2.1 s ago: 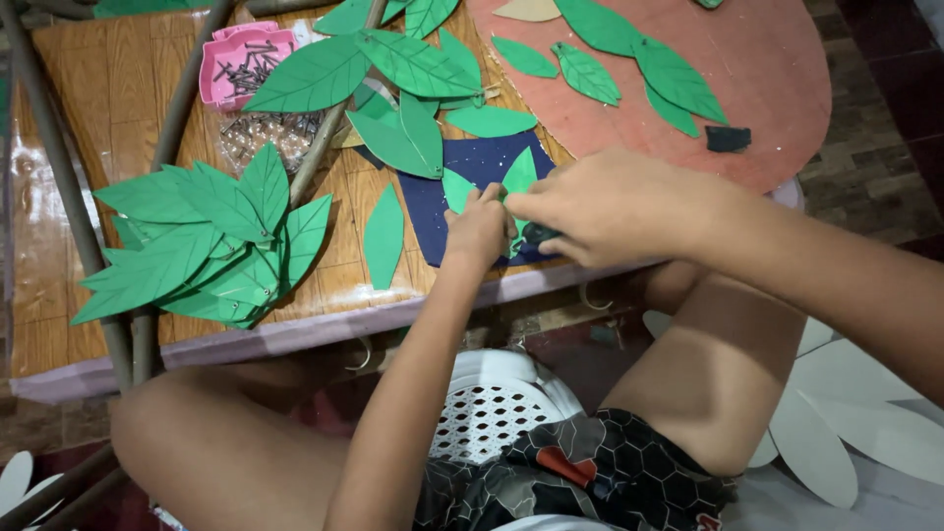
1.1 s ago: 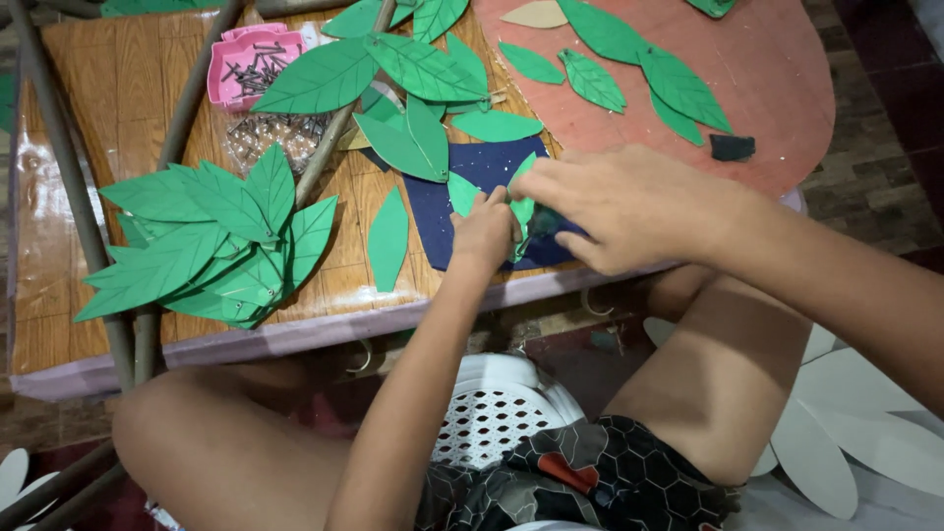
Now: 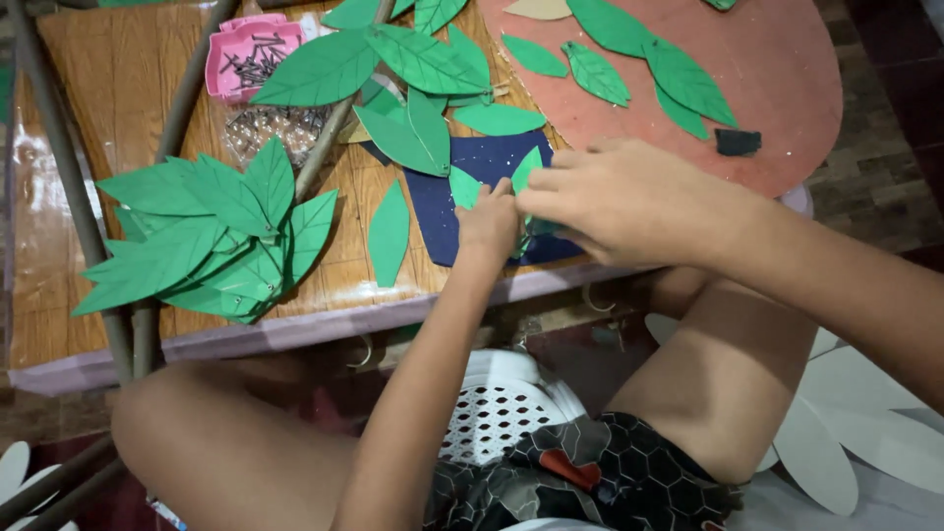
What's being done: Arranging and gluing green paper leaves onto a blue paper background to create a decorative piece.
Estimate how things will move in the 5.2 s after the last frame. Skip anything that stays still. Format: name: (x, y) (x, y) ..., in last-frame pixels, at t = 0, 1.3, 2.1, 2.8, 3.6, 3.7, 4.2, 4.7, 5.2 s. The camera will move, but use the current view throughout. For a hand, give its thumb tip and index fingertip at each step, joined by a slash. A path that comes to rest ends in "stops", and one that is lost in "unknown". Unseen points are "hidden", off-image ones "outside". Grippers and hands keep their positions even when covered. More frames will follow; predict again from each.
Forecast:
dark green-handled screwdriver: (538, 226) (555, 219) (549, 222) (554, 214) (559, 210) (558, 214) (550, 199) (568, 208) (574, 199)
left hand: (517, 226)/(514, 218) (515, 232)/(518, 234) (517, 232)/(520, 235) (515, 233)/(519, 236) (510, 232)/(521, 230) (508, 232)/(522, 218) (508, 252)/(523, 230) (507, 242)/(526, 228) (518, 221)/(526, 225)
right hand: (561, 236)/(545, 213) (570, 234)/(537, 200) (537, 239)/(534, 204) (563, 231)/(543, 200) (564, 232)/(545, 195) (578, 227)/(557, 205) (567, 206)/(558, 189) (592, 221)/(567, 186) (565, 218)/(568, 176)

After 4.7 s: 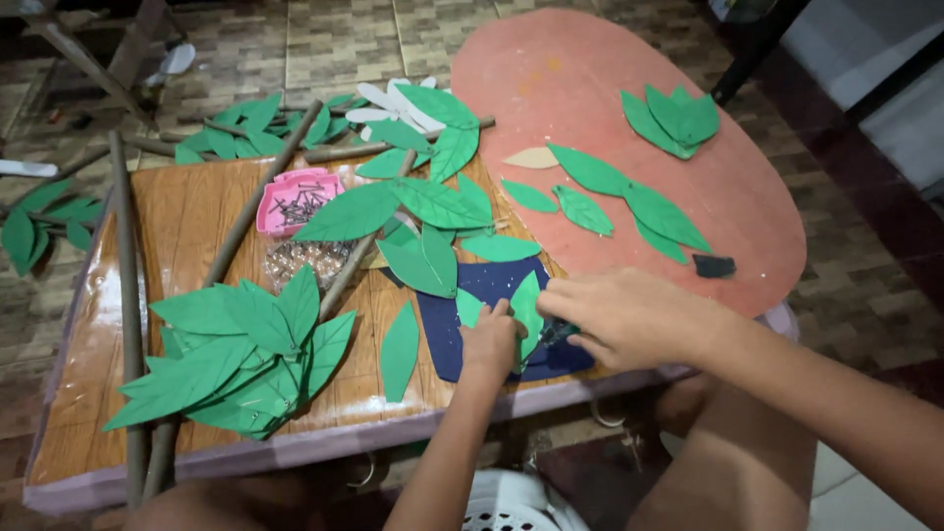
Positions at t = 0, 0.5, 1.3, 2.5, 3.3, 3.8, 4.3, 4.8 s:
left hand: (508, 355)/(526, 342) (518, 335)/(525, 339) (514, 337)/(512, 337) stops
right hand: (575, 343)/(551, 313) (550, 342)/(552, 304) (562, 356)/(543, 320) (536, 354)/(533, 313) (579, 353)/(548, 321) (556, 353)/(538, 322) (556, 343)/(549, 303) (568, 344)/(554, 315)

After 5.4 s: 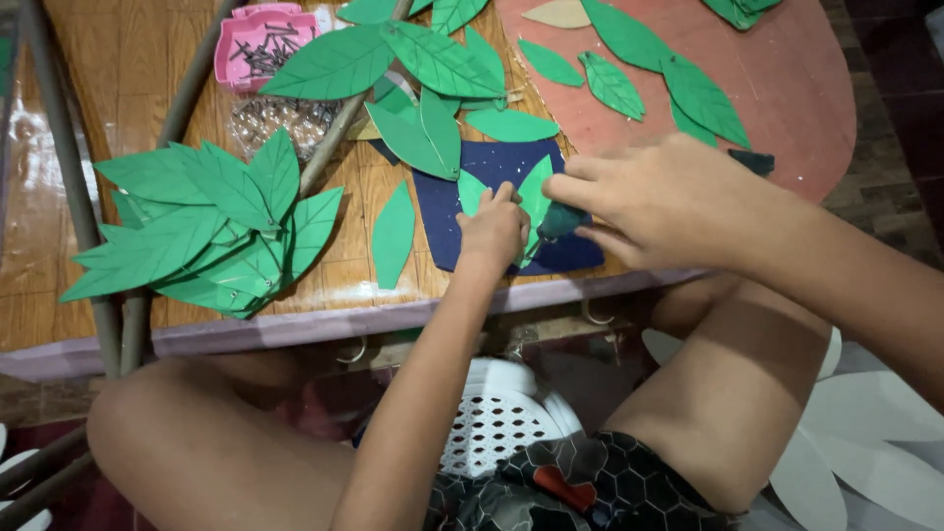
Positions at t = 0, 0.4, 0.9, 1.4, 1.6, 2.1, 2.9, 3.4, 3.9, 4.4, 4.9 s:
dark green-handled screwdriver: (559, 221) (559, 237) (568, 222) (568, 234) (571, 218) (579, 216) (579, 228) (599, 216) (583, 214) (575, 204) (586, 203)
left hand: (515, 231)/(522, 249) (518, 231)/(525, 241) (518, 232)/(525, 241) (522, 232)/(525, 247) (512, 243)/(532, 219) (514, 234)/(536, 219) (520, 229)/(534, 233) stops
right hand: (590, 231)/(583, 204) (574, 237)/(555, 216) (588, 234)/(568, 209) (578, 245)/(555, 217) (599, 227)/(563, 191) (566, 243)/(595, 200) (597, 243)/(568, 214) (604, 249)/(583, 185) (568, 238)/(573, 183) (555, 219)/(587, 173) (571, 226)/(584, 179)

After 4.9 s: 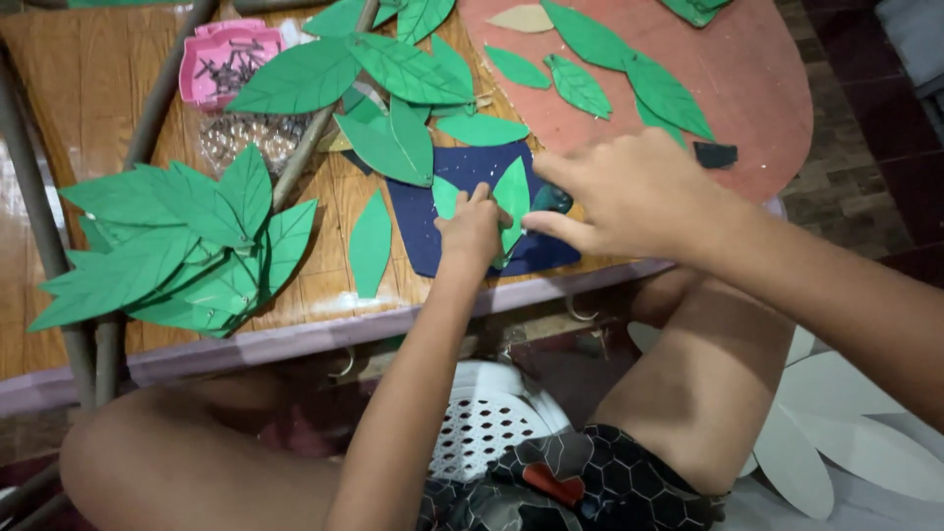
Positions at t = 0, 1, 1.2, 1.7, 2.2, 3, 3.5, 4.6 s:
dark green-handled screwdriver: (550, 201) (557, 230) (550, 222) hidden hidden hidden (553, 238) (538, 234)
right hand: (537, 224)/(547, 177) (560, 240)/(561, 236) (549, 244)/(560, 235) (548, 219)/(544, 231) (562, 222)/(560, 235) (456, 213)/(469, 217) (562, 242)/(561, 226) (549, 252)/(546, 228)

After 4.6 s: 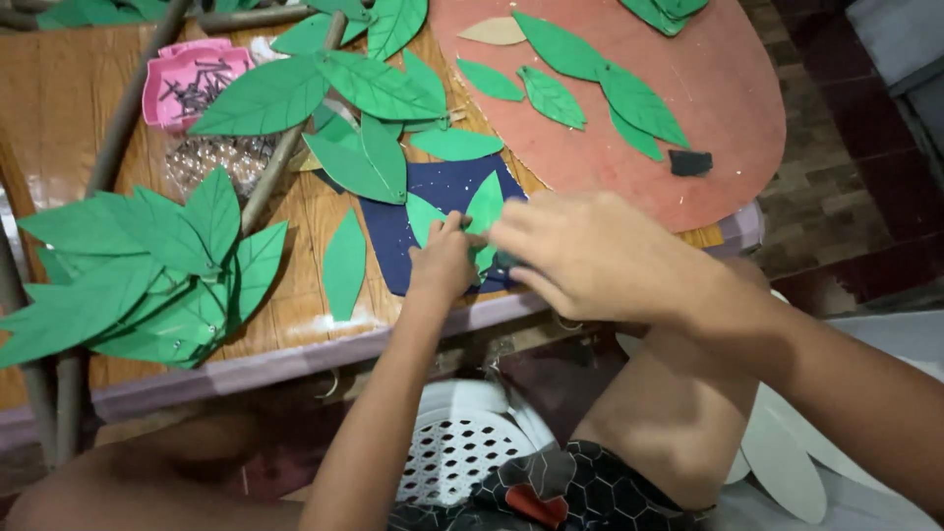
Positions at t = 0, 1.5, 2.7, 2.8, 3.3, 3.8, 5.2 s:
dark green-handled screwdriver: (504, 260) (522, 255) (524, 215) (519, 229) (510, 239) (515, 234) (509, 250)
right hand: (516, 278)/(512, 253) (502, 267)/(543, 247) (518, 227)/(557, 197) (523, 260)/(541, 220) (504, 260)/(531, 223) (506, 259)/(531, 216) (530, 269)/(503, 227)

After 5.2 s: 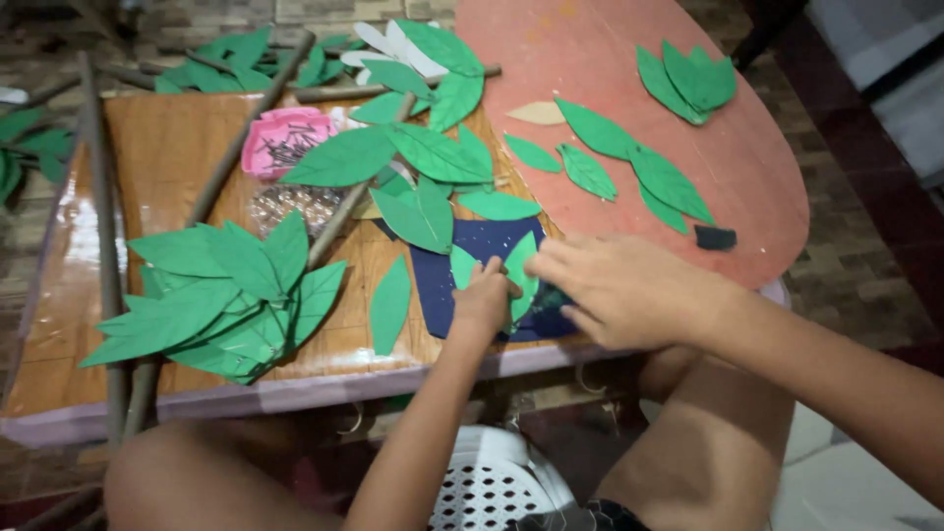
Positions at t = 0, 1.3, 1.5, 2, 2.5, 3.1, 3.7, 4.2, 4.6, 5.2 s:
dark green-handled screwdriver: (549, 299) (548, 290) (553, 282) (548, 293) (537, 286) (548, 285) (554, 280) (547, 274) (544, 293) (543, 294)
right hand: (566, 317)/(545, 280) (560, 312)/(542, 270) (552, 301)/(562, 262) (562, 307)/(549, 275) (541, 297)/(526, 262) (582, 281)/(559, 279) (539, 296)/(575, 262) (549, 296)/(539, 260) (550, 304)/(535, 270) (556, 313)/(531, 265)

